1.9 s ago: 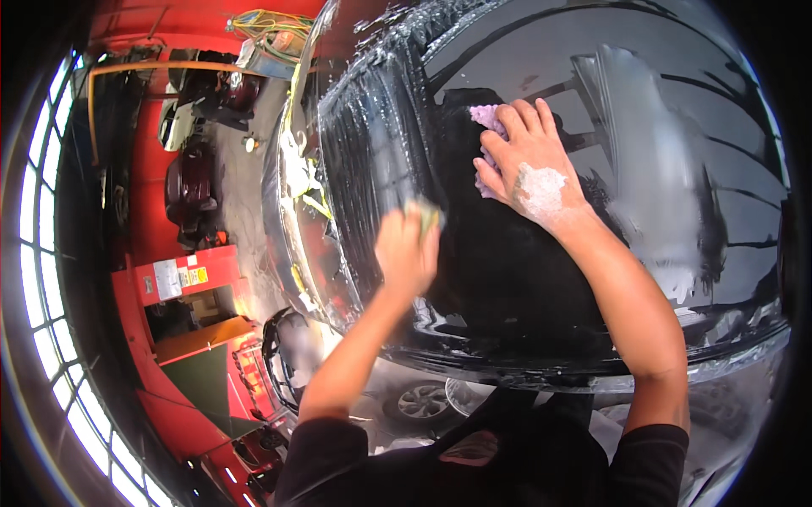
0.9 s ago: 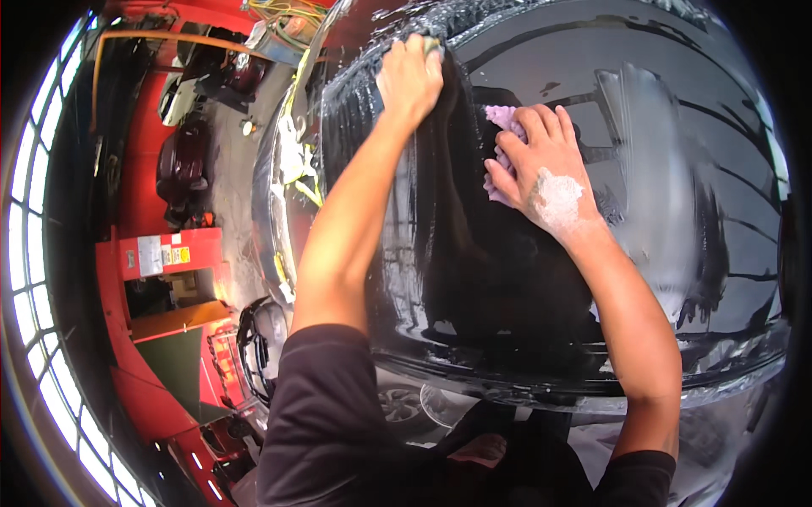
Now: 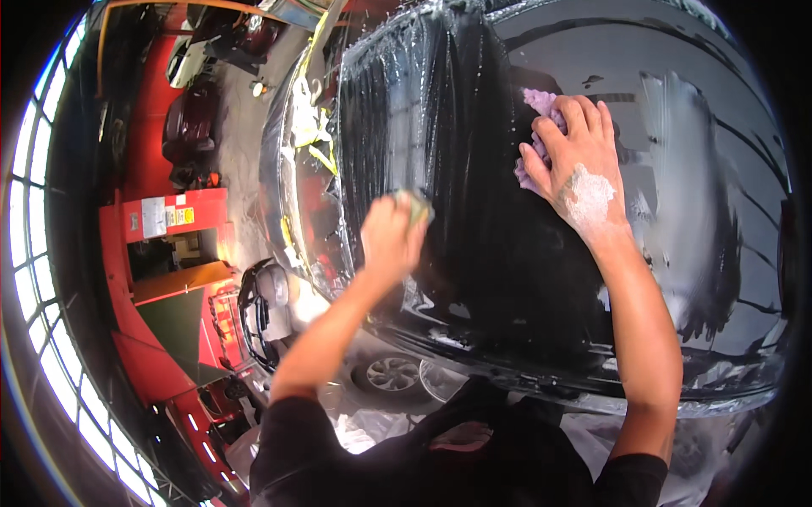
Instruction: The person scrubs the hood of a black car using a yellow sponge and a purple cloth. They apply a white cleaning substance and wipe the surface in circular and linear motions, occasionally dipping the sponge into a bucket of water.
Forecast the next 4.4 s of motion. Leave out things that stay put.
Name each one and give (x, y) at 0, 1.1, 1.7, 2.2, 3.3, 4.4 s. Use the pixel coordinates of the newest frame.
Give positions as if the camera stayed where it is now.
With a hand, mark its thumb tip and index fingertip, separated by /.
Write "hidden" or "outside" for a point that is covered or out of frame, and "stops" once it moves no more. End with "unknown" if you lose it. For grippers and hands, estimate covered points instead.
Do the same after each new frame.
yellow-green sponge block: (414, 207) (383, 225) (382, 201) (374, 149) (362, 231) (367, 160)
purple cloth: (538, 129) (544, 138) (549, 136) (551, 137) (566, 138) (567, 145)
left hand: (423, 219)/(407, 194) (393, 220)/(378, 198) (389, 201)/(374, 181) (377, 155)/(364, 143) (368, 209)/(364, 201) (368, 163)/(360, 150)
right hand: (529, 152)/(542, 134) (538, 152)/(548, 129) (541, 151)/(552, 129) (543, 153)/(555, 130) (558, 140)/(574, 122) (564, 158)/(575, 137)

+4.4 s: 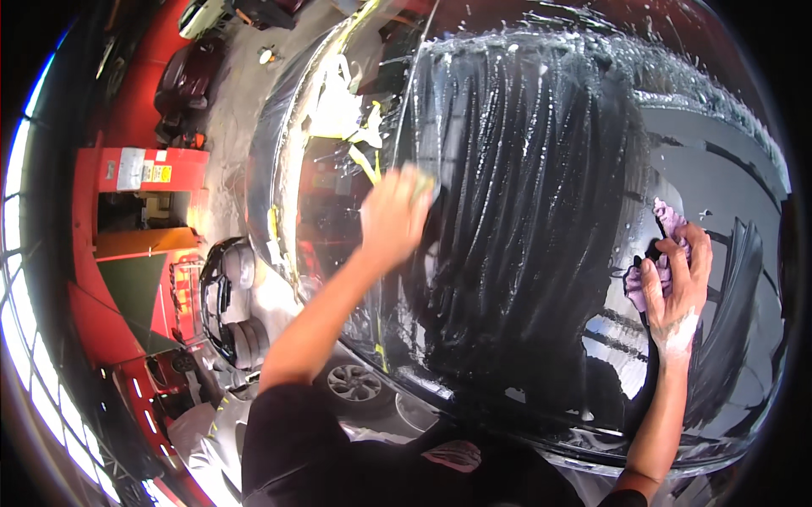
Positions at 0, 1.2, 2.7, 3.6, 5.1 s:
yellow-green sponge block: (424, 189) (408, 253) (472, 79) (412, 301) (400, 212)
purple cloth: (657, 253) (652, 250) (650, 247) (643, 246) (663, 275)
left hand: (425, 194)/(417, 173) (420, 247)/(407, 218) (480, 85)/(464, 77) (425, 309)/(403, 283) (411, 220)/(393, 200)
right hand: (652, 266)/(666, 248) (640, 259)/(657, 242) (632, 250)/(647, 234) (638, 235)/(649, 216) (653, 375)/(682, 352)

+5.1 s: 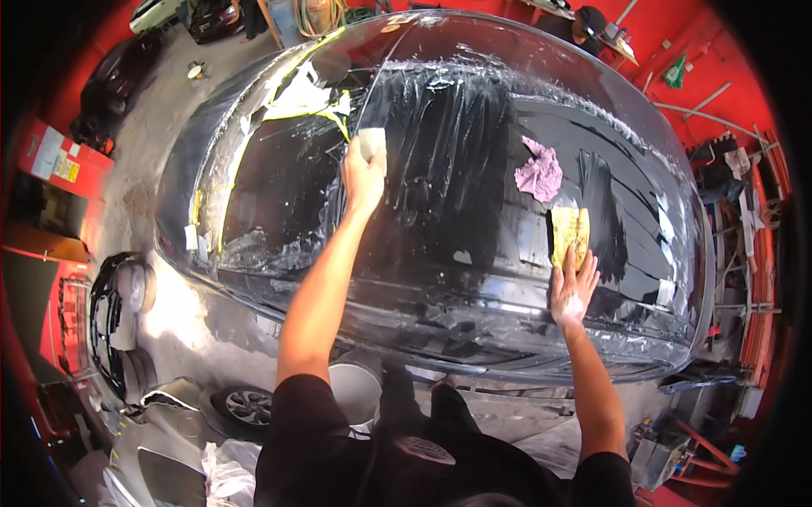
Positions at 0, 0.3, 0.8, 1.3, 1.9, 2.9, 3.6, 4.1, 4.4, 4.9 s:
yellow-green sponge block: (372, 143) (358, 86) (372, 74) (402, 100) (392, 243) (432, 167) (433, 58) (417, 231) (443, 162) (469, 116)
yellow printed sandpaper sheet: (570, 237) (570, 246) (571, 256) (572, 249) (573, 247) (570, 249) (558, 248) stops
left hand: (380, 147)/(366, 137) (363, 96)/(353, 89) (373, 87)/(366, 76) (397, 110)/(402, 94) (380, 251)/(391, 234) (420, 177)/(436, 161) (431, 65)/(435, 54) (400, 237)/(419, 221) (429, 167)/(442, 151) (459, 122)/(472, 109)
right hand: (557, 269)/(573, 247) (558, 281)/(572, 256) (558, 290)/(573, 264) (560, 284)/(574, 259) (561, 281)/(575, 256) (561, 283)/(575, 258) (551, 285)/(565, 259) stops

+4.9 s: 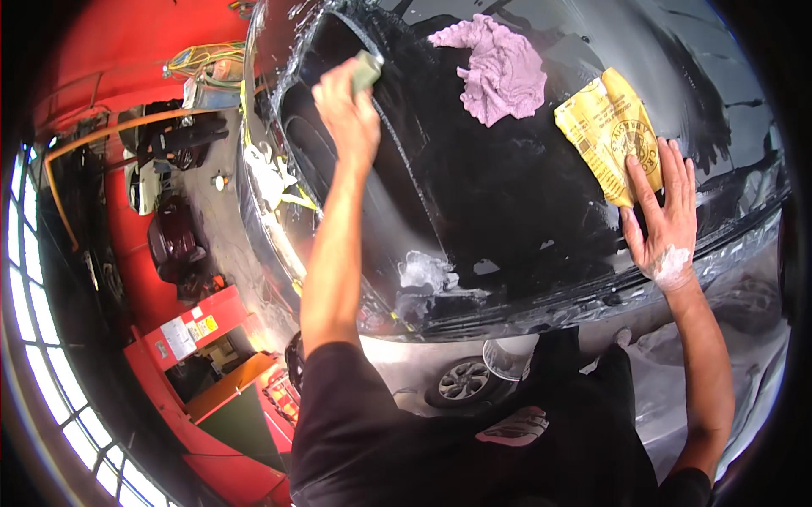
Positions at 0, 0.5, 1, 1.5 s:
yellow-green sponge block: (364, 71) (403, 142) (419, 95) (432, 282)
yellow printed sandpaper sheet: (610, 136) (605, 137) (609, 133) (610, 113)
left hand: (365, 88)/(357, 63) (397, 162)/(391, 135) (411, 115)/(411, 88) (445, 289)/(419, 275)
right hand: (633, 204)/(633, 156) (627, 206)/(629, 157) (630, 200)/(633, 153) (623, 169)/(630, 119)

